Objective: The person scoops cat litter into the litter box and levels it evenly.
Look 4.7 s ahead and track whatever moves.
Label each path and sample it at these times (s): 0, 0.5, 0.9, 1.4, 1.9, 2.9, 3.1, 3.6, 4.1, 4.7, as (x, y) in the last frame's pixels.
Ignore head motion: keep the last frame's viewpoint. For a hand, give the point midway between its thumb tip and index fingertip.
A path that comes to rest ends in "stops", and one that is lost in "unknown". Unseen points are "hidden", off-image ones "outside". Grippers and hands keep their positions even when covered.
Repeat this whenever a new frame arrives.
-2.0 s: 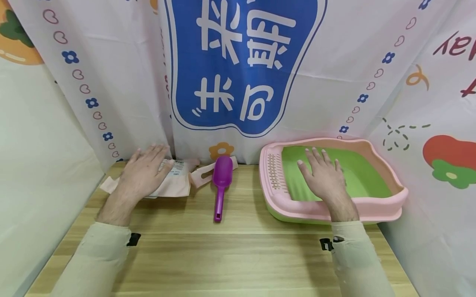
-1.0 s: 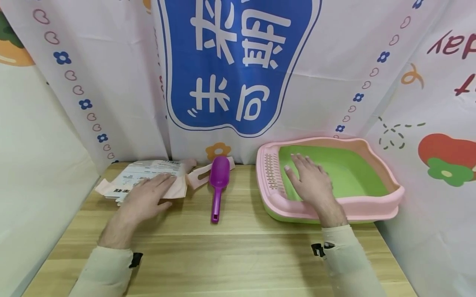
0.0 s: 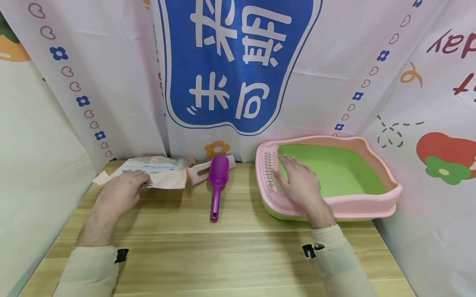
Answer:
pale pink cat litter bag: (151, 172) (156, 172) (167, 173) (176, 175) (180, 177) stops
left hand: (141, 186) (145, 182) (155, 182) (166, 186) (173, 187) (176, 190) (173, 191) (160, 187) stops
right hand: (271, 163) (253, 164) (233, 166) (212, 174) (200, 185) (204, 191) stops

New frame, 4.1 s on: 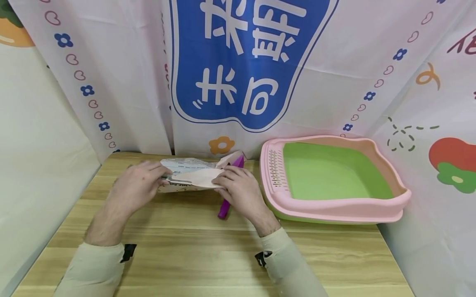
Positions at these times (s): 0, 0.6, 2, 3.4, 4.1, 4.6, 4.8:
white bag clip: (170, 181) (170, 180) (173, 182) (194, 217) (195, 236) (194, 240) (193, 240)
left hand: (164, 178) (163, 179) (165, 181) (188, 218) (189, 236) (185, 245) (187, 244)

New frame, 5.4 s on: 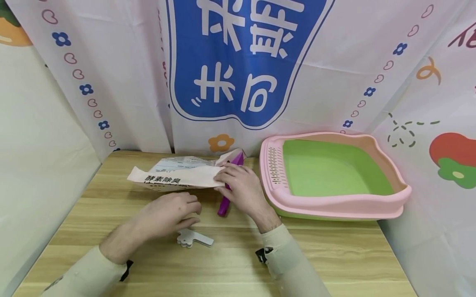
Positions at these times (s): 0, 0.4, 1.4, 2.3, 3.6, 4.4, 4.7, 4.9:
left hand: (193, 218) (188, 199) (183, 171) (180, 168) (179, 157) (181, 160) (185, 163) (187, 166)

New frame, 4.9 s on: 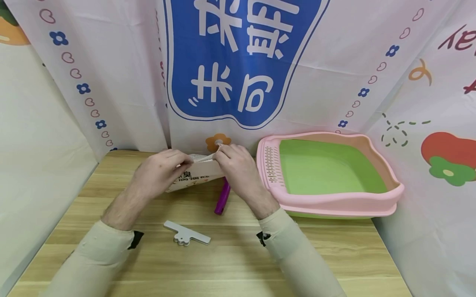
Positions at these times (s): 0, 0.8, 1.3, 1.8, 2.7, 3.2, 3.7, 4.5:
pale pink cat litter bag: (187, 173) (185, 174) (186, 169) (188, 166) (188, 170) (187, 172) (181, 172) (161, 177)
left hand: (184, 164) (176, 170) (173, 157) (169, 146) (166, 141) (170, 147) (163, 148) (143, 153)
right hand: (211, 158) (211, 162) (214, 163) (216, 162) (218, 159) (213, 167) (205, 166) (186, 159)

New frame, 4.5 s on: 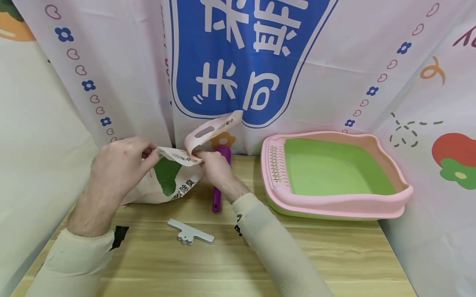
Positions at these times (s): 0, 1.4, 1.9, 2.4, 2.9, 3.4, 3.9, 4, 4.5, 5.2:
pale pink cat litter bag: (165, 175) (174, 171) (177, 171) stops
purple plastic scoop: (220, 176) (222, 174) (224, 174) (223, 175) (222, 174) (221, 174) (224, 174) (224, 173) (225, 172) (231, 164)
left hand: (148, 151) (168, 134) (171, 141) (171, 142) (171, 142) (171, 142) (173, 145) stops
right hand: (190, 157) (207, 189) (208, 194) (210, 194) (209, 197) (206, 196) (207, 197) (207, 197) (209, 191) (217, 177)

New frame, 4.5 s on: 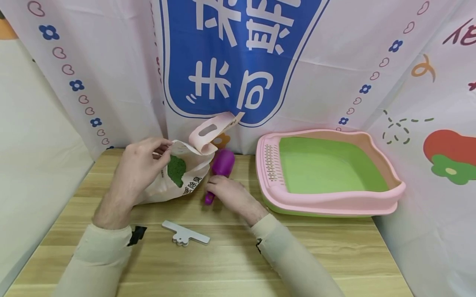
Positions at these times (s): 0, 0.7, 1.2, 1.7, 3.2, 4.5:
purple plastic scoop: (219, 173) (225, 166) (227, 171) (229, 170) (236, 162) (217, 161)
right hand: (204, 192) (211, 177) (219, 172) (223, 172) (235, 155) (228, 153)

